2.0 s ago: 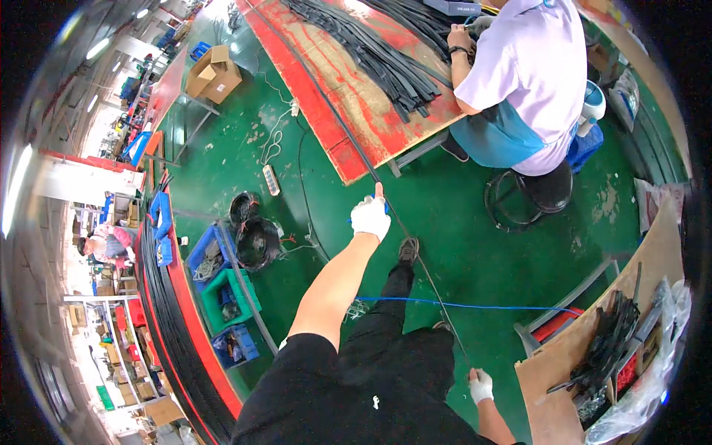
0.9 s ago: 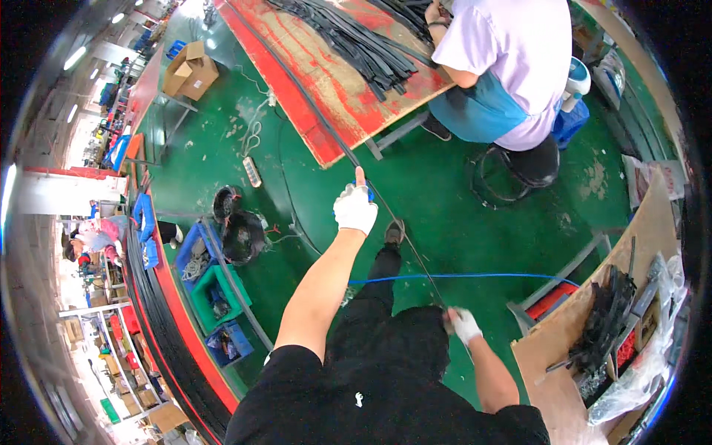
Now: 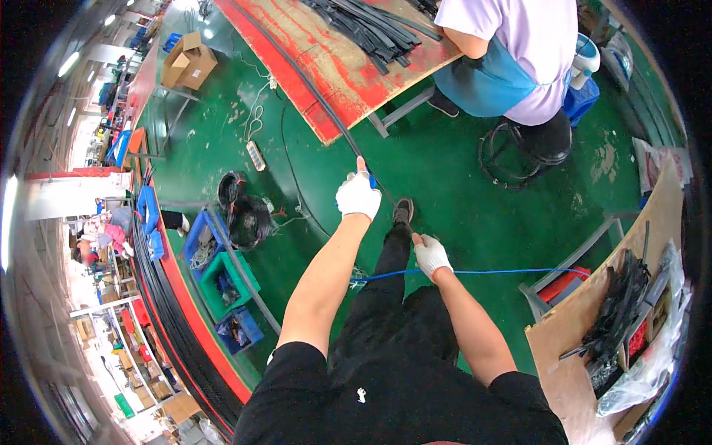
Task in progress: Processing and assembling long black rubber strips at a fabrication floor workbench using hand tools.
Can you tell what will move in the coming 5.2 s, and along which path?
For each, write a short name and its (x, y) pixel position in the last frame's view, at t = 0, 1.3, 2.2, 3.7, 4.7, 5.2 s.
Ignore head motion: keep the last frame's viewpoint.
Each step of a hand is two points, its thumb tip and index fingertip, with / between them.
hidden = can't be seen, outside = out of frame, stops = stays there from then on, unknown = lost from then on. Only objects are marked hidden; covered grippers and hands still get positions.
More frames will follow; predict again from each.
blue air blow gun: (372, 181) (385, 192) (381, 195) (384, 198) (383, 183) (386, 187)
long black rubber sleeve: (311, 88) (319, 99) (317, 100) (325, 102) stops
thin cable with brass fitting: (392, 204) (391, 199) (389, 198) (393, 194) (406, 188) (404, 173)
left hand: (370, 190)/(356, 158) (381, 199)/(368, 166) (384, 208)/(366, 170) (381, 195)/(376, 164) (382, 194)/(380, 159) (382, 196)/(385, 162)
right hand: (415, 235)/(416, 246) (392, 204)/(395, 209) (395, 212)/(397, 219) (407, 222)/(408, 225) (418, 219)/(421, 211) (422, 218)/(420, 213)

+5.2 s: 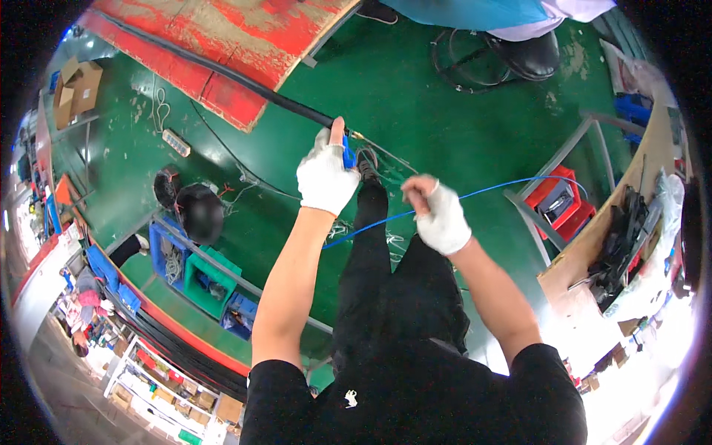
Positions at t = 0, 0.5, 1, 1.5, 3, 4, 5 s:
blue air blow gun: (348, 154) (342, 165) (341, 161) (342, 161) (337, 169) (336, 178) (339, 179)
thin cable with brass fitting: (384, 152) (353, 139) (353, 141) (352, 142) (383, 169) (371, 185) (371, 190)
thin metal cable with black tip: hidden hidden hidden (499, 268) (494, 246) (458, 219) (429, 204)
left hand: (346, 165)/(337, 119) (341, 174)/(341, 127) (341, 171)/(336, 127) (343, 174)/(337, 125) (338, 177)/(330, 131) (334, 184)/(323, 140) (342, 188)/(314, 151)
right hand: (413, 194)/(409, 188) (362, 169)/(353, 134) (356, 151)/(351, 135) (367, 173)/(344, 122) (429, 202)/(432, 200) (337, 159)/(342, 167) (349, 165)/(347, 169)

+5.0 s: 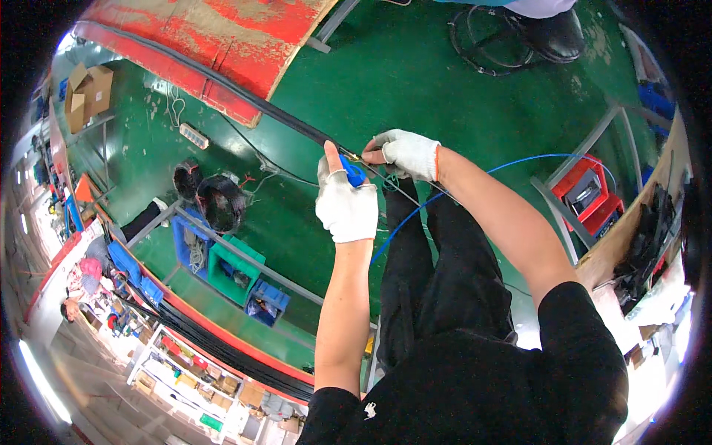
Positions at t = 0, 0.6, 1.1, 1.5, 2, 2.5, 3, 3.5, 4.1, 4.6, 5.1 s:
blue air blow gun: (353, 172) (350, 173) (392, 218) (463, 254) (377, 212) (298, 135) (296, 101) (293, 77) (290, 73) (301, 63) (308, 59)
long black rubber sleeve: (222, 82) (223, 81) (199, 75) (80, 87) (114, 45) (133, 38) (125, 36) (104, 40) (99, 43) (93, 49) hidden
thin cable with brass fitting: (388, 182) (384, 180) (385, 187) (345, 194) (377, 146) (394, 77) hidden hidden hidden hidden hidden
thin metal cable with black tip: (451, 197) (455, 204) (443, 196) (492, 281) (410, 255) (353, 215) (347, 152) (350, 143) (353, 131) (358, 113) (364, 105)
left hand: (356, 181)/(325, 143) (357, 180)/(322, 142) (390, 217)/(365, 177) (455, 268)/(463, 241) (378, 238)/(393, 190) (308, 172)/(310, 106) (310, 129)/(306, 73) (310, 102)/(308, 50) (303, 100)/(306, 43) (315, 86)/(318, 35) (323, 80)/(327, 32)
right hand: (364, 156)/(363, 160) (376, 166)/(379, 175) (423, 155)/(427, 167) (364, 235)/(366, 232) (347, 121)/(359, 113) (380, 71)/(392, 83) (401, 73)/(410, 71) (397, 70)/(408, 69) (396, 66)/(412, 68) (399, 55)/(415, 58) unknown

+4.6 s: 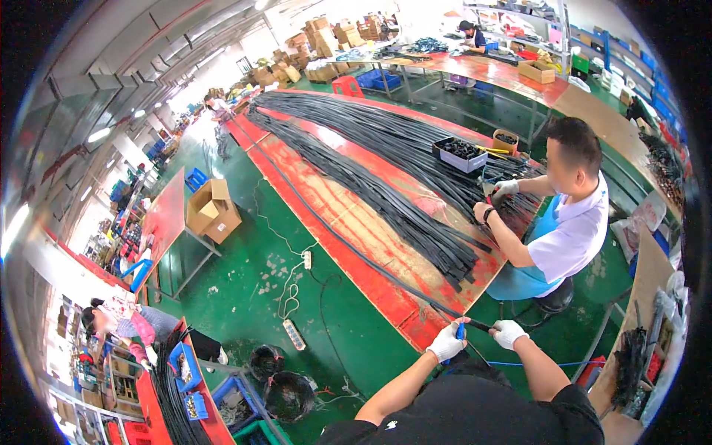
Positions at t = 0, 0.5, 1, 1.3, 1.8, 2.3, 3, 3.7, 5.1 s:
blue air blow gun: (461, 332) (462, 330) (463, 325) (464, 330) (473, 325) (478, 319) (437, 302) (439, 298) (403, 277)
long black rubber sleeve: (339, 239) (375, 206) (377, 160) (400, 170) (411, 169) hidden hidden hidden hidden
thin metal cable with black tip: (477, 354) (478, 351) (482, 347) (491, 350) (497, 340) (496, 331) (447, 327) hidden (498, 299)
long black rubber sleeve: hidden hidden hidden hidden hidden hidden (399, 202) (385, 194) (348, 201)
left hand: (465, 342)/(469, 321) (466, 340)/(470, 321) (466, 336)/(470, 317) (468, 339)/(470, 321) (477, 332)/(478, 314) (483, 326)/(483, 309) (446, 306)/(439, 286) (446, 303)/(439, 285) (414, 278)/(405, 275)
right hand: (491, 332)/(495, 333) (507, 275)/(508, 275) (478, 197)/(479, 202) (469, 228)/(471, 232) (479, 234)/(481, 234) (448, 295)/(446, 295) (459, 253)/(462, 251) (461, 251)/(463, 249) (494, 302)/(492, 306)

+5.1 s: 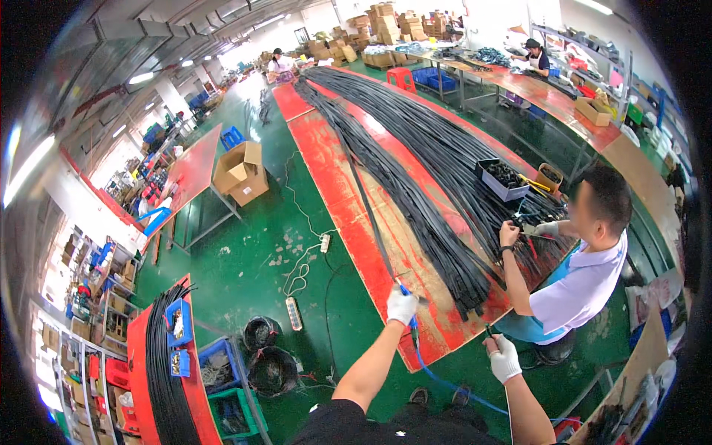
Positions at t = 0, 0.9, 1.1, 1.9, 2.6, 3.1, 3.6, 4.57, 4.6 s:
blue air blow gun: (404, 291) (400, 330) (401, 337) (416, 331) (422, 332) (412, 338) (417, 331) (412, 327) (412, 327)
thin metal cable with black tip: (493, 339) (504, 351) (504, 341) (495, 345) (480, 367) (454, 380) (489, 419) (488, 410) (487, 411)
long black rubber sleeve: (365, 200) (356, 219) (345, 220) (354, 224) (365, 239) (372, 250) stops
left hand: (415, 295)/(406, 289) (404, 323)/(395, 324) (405, 331)/(397, 333) (422, 333)/(414, 330) (427, 337)/(412, 320) (417, 341)/(409, 327) (424, 335)/(415, 324) (417, 333)/(411, 326) (418, 333)/(411, 326)
right hand: (488, 342)/(486, 345) (504, 358)/(498, 359) (502, 349)/(496, 348) (494, 355)/(488, 352) (480, 375)/(475, 372) (456, 384)/(453, 381) (455, 393)/(451, 391) (458, 383)/(453, 383) (457, 383)/(452, 383)

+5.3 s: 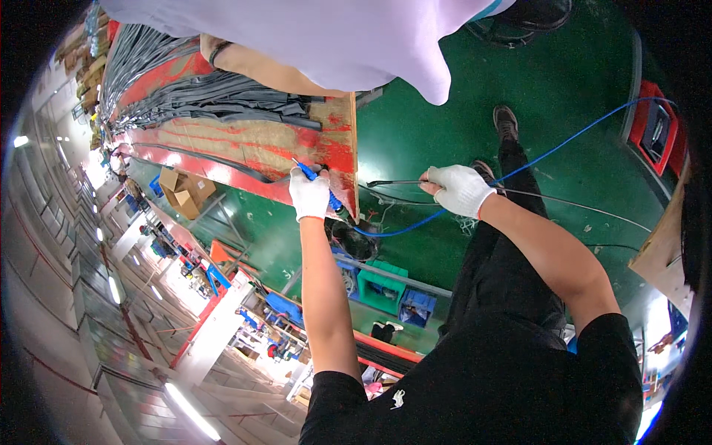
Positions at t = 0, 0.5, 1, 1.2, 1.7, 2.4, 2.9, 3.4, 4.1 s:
blue air blow gun: (309, 172) (326, 167) (345, 180) (340, 181) (333, 182) (348, 171) (347, 177) (384, 184) (386, 209)
thin metal cable with black tip: (512, 190) (512, 190) (503, 205) (495, 199) (487, 194) (486, 193) (482, 201) (496, 205) (476, 212)
long black rubber sleeve: (222, 161) (223, 164) (245, 161) (250, 163) (252, 166) (255, 168) (246, 176) (261, 179) (259, 193)
left hand: (322, 171)/(313, 171) (334, 170)/(316, 170) (352, 183)/(334, 168) (351, 181)/(333, 164) (345, 182)/(326, 166) (355, 174)/(334, 169) (355, 180)/(330, 170) (389, 189)/(365, 172) (396, 209)/(357, 201)
right hand: (427, 185)/(428, 183) (427, 183)/(427, 179) (415, 192)/(415, 186) (407, 185)/(407, 181) (400, 181)/(400, 174) (394, 182)/(400, 179) (493, 213)/(499, 212) (509, 214)/(512, 214) (483, 218)/(492, 217)

